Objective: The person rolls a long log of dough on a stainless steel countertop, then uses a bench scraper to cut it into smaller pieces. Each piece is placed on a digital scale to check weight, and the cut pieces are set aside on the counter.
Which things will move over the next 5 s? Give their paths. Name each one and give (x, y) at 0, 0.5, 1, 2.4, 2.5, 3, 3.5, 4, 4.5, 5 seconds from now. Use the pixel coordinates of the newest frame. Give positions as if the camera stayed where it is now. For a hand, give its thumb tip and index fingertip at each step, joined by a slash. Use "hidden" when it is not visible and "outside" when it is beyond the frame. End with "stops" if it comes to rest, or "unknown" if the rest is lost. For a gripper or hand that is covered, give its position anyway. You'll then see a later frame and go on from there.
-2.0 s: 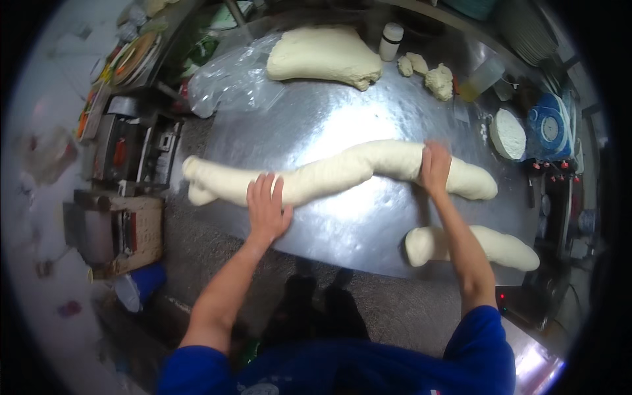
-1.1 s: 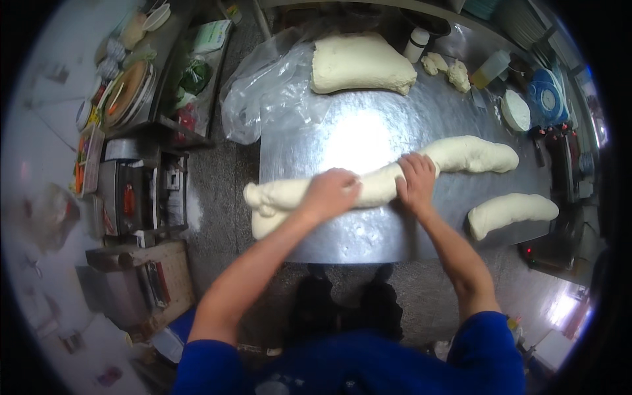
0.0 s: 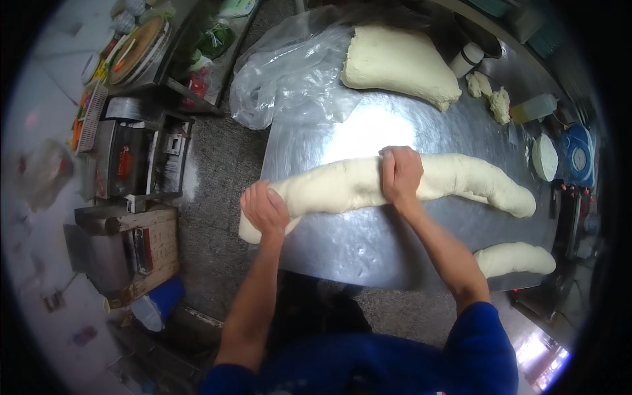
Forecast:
long dough log: (375, 180) (379, 168) (391, 193) (394, 186) (393, 173) (381, 218) (383, 229) (420, 213) (414, 158) (414, 158)
left hand: (273, 189)/(269, 182) (285, 176)/(283, 166) (324, 204)/(311, 183) (359, 184)/(350, 173) (355, 175)/(346, 165) (301, 254)/(272, 258) (277, 241)/(284, 230) (340, 176)/(312, 156) (438, 184)/(427, 162) (470, 270)/(482, 238)
right hand: (387, 154)/(386, 156) (381, 186)/(390, 163) (441, 171)/(442, 153) (469, 156)/(468, 149) (474, 143)/(475, 134) (500, 234)/(512, 219) (512, 213)/(524, 219) (568, 201)/(580, 196) (529, 262)/(533, 275) (508, 241)/(499, 259)

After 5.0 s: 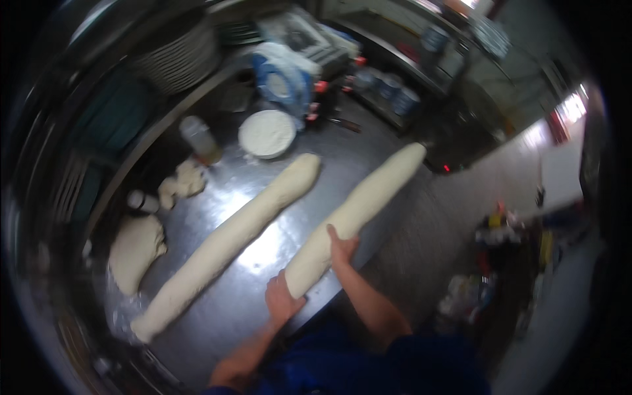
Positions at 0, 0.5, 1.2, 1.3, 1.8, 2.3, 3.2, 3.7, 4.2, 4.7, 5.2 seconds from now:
shorter dough log: (354, 214) (318, 269) (199, 336) (238, 315) (238, 315) (238, 315) (238, 315) (238, 315) (238, 315) (238, 315) (226, 319)
digital scale: hidden hidden hidden hidden hidden hidden (252, 334) (362, 231) stops
left hand: (303, 297)/(283, 271) (267, 357)/(265, 323) (125, 315)/(120, 307) (115, 282)/(110, 274) (109, 223)/(105, 221) (105, 230)/(98, 225) (235, 356)/(230, 323) (291, 320)/(285, 299) (311, 317)/(301, 300) (278, 327)/(264, 314) (268, 335)/(258, 326)
right hand: (329, 225)/(353, 233) (336, 238)/(332, 239) (221, 305)/(219, 290) (230, 304)/(228, 288) (237, 313)/(233, 296) (236, 311)/(232, 294) (275, 318)/(272, 305) (376, 231)/(375, 229) (374, 227)/(373, 225) (370, 257)/(374, 247) (304, 290)/(269, 275)

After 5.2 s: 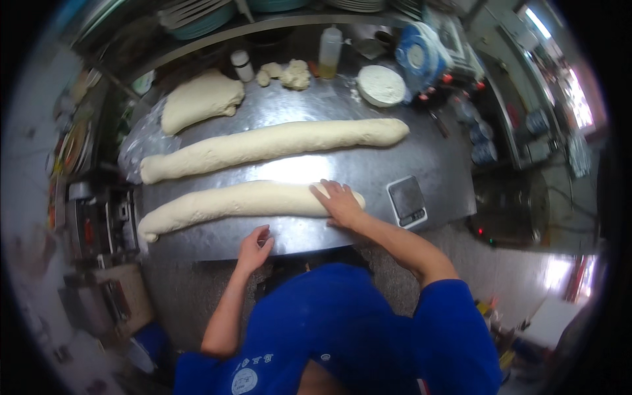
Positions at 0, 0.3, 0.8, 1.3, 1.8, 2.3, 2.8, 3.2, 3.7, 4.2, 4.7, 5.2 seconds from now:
long dough log: (272, 141) (272, 141) (272, 141) (272, 141) (258, 153) (266, 164) (270, 159) (286, 150) (288, 138) stops
shorter dough log: (249, 198) (248, 198) (275, 211) (280, 225) (270, 217) stops
digital scale: (407, 201) (407, 201) (407, 201) (407, 201) (407, 201) (407, 201) (407, 201) (409, 198) (429, 185) (429, 185) (429, 185) (421, 179)
broad-bladed knife: (437, 121) (437, 121) (437, 121) (437, 121) (437, 121) (437, 121) (437, 121) (437, 121) (437, 121) (429, 125) (452, 187) (440, 203)
left hand: (271, 240)/(267, 227) (280, 237)/(268, 229) (284, 198)/(280, 210) (260, 223)/(265, 213) (178, 145)/(179, 147) (220, 143)/(215, 145) (210, 154)/(207, 148) (222, 169)/(213, 148) (370, 190)/(366, 160) (373, 188)/(367, 166) (398, 198)/(400, 169) (405, 190)/(400, 183)
right hand: (328, 221)/(312, 186) (338, 218)/(319, 187) (375, 237)/(365, 248) (397, 212)/(379, 193) (318, 140)/(317, 122) (314, 141)/(315, 123) (313, 138)/(314, 123) (387, 202)/(403, 186) (426, 183)/(432, 172) (425, 135)/(430, 129) (453, 217)/(458, 216) (430, 234)/(429, 238)

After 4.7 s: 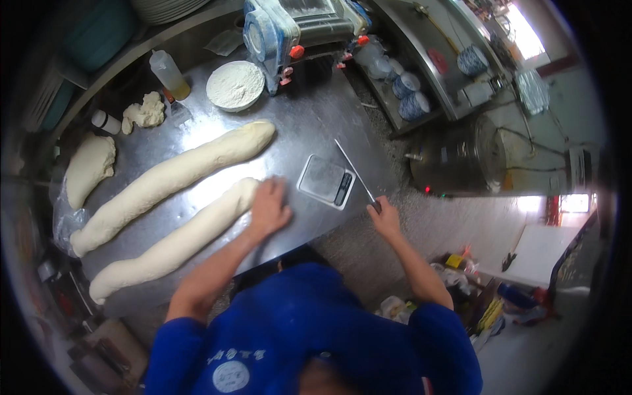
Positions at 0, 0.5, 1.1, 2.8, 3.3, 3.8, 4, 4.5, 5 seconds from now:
shorter dough log: (184, 242) (184, 242) (184, 242) (173, 256) (169, 258) (167, 258) (165, 263) (173, 261) (173, 261)
digital scale: (327, 182) (308, 179) (313, 178) stops
broad-bladed knife: (357, 175) (338, 202) (356, 198) (267, 245) (253, 228) (249, 212) (274, 214) (359, 176) (357, 163)
small dough piece: hidden hidden hidden hidden (267, 216) (267, 216) (270, 216) (314, 168) (313, 168)
left hand: (287, 208)/(279, 177) (294, 197)/(291, 186) (313, 228)/(315, 219) (250, 239)/(255, 228) (247, 237)/(252, 229) (246, 239)/(251, 228) (259, 230)/(263, 208) (312, 183)/(309, 153) (264, 249)/(262, 239)
right hand: (368, 207)/(376, 203) (338, 238)/(341, 240) (352, 244)/(354, 242) (286, 276)/(287, 267) (266, 261)/(272, 256) (260, 244)/(267, 242) (288, 255)/(288, 251) (361, 207)/(370, 198) (361, 265)/(358, 268)

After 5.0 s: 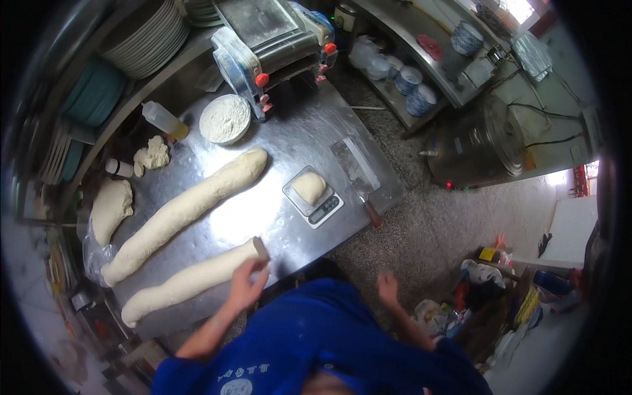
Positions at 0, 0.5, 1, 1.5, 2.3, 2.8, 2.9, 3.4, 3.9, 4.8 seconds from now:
broad-bladed knife: (358, 175) (358, 175) (358, 175) (358, 175) (356, 170) (370, 189) (381, 201) (308, 260) (268, 243) (322, 224)
left hand: (267, 271)/(265, 262) (241, 328)/(243, 322) (231, 347)/(230, 344) (226, 309)/(226, 302) (257, 268)/(249, 240) (248, 268)/(238, 247) (257, 283)/(249, 257) (270, 262)/(267, 239) (264, 258)/(268, 247) (286, 223)/(284, 217)
right hand: (379, 274)/(377, 277) (373, 327)/(365, 336) (364, 322)/(357, 333) (374, 252)/(373, 252) (363, 212)/(371, 192) (368, 230)/(378, 215) (370, 250)/(380, 239) (318, 279)/(321, 273) (292, 271)/(300, 262) (340, 269)/(337, 260)

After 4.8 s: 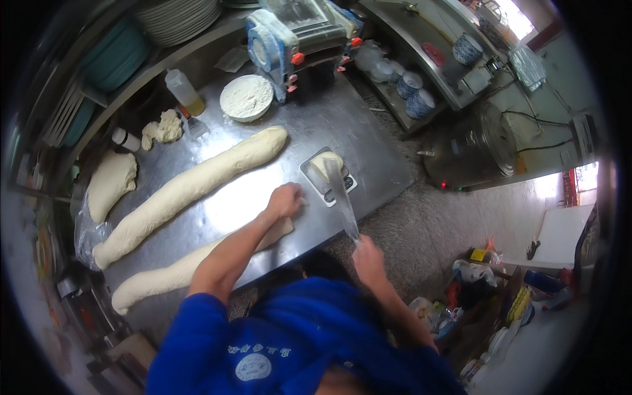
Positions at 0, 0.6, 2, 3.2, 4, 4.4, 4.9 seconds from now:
broad-bladed knife: (342, 200) (370, 201) (388, 186) (276, 242) (311, 211) (362, 183) (348, 191)
small dough piece: (326, 164) (326, 164) (329, 110) (319, 112) stops
small dough piece: hidden hidden hidden (277, 223) (286, 221) (327, 172) (326, 177)
left hand: (300, 202)/(298, 196) (310, 161)/(308, 152) (333, 120)/(320, 96) (264, 247)/(267, 236) (281, 235)/(288, 205) (327, 183)/(326, 156) (326, 188)/(324, 157)
right hand: (358, 244)/(354, 237) (378, 245)/(369, 243) (396, 227)/(388, 231) (290, 276)/(294, 269) (322, 250)/(319, 248) (373, 214)/(371, 214) (364, 217)/(364, 214)

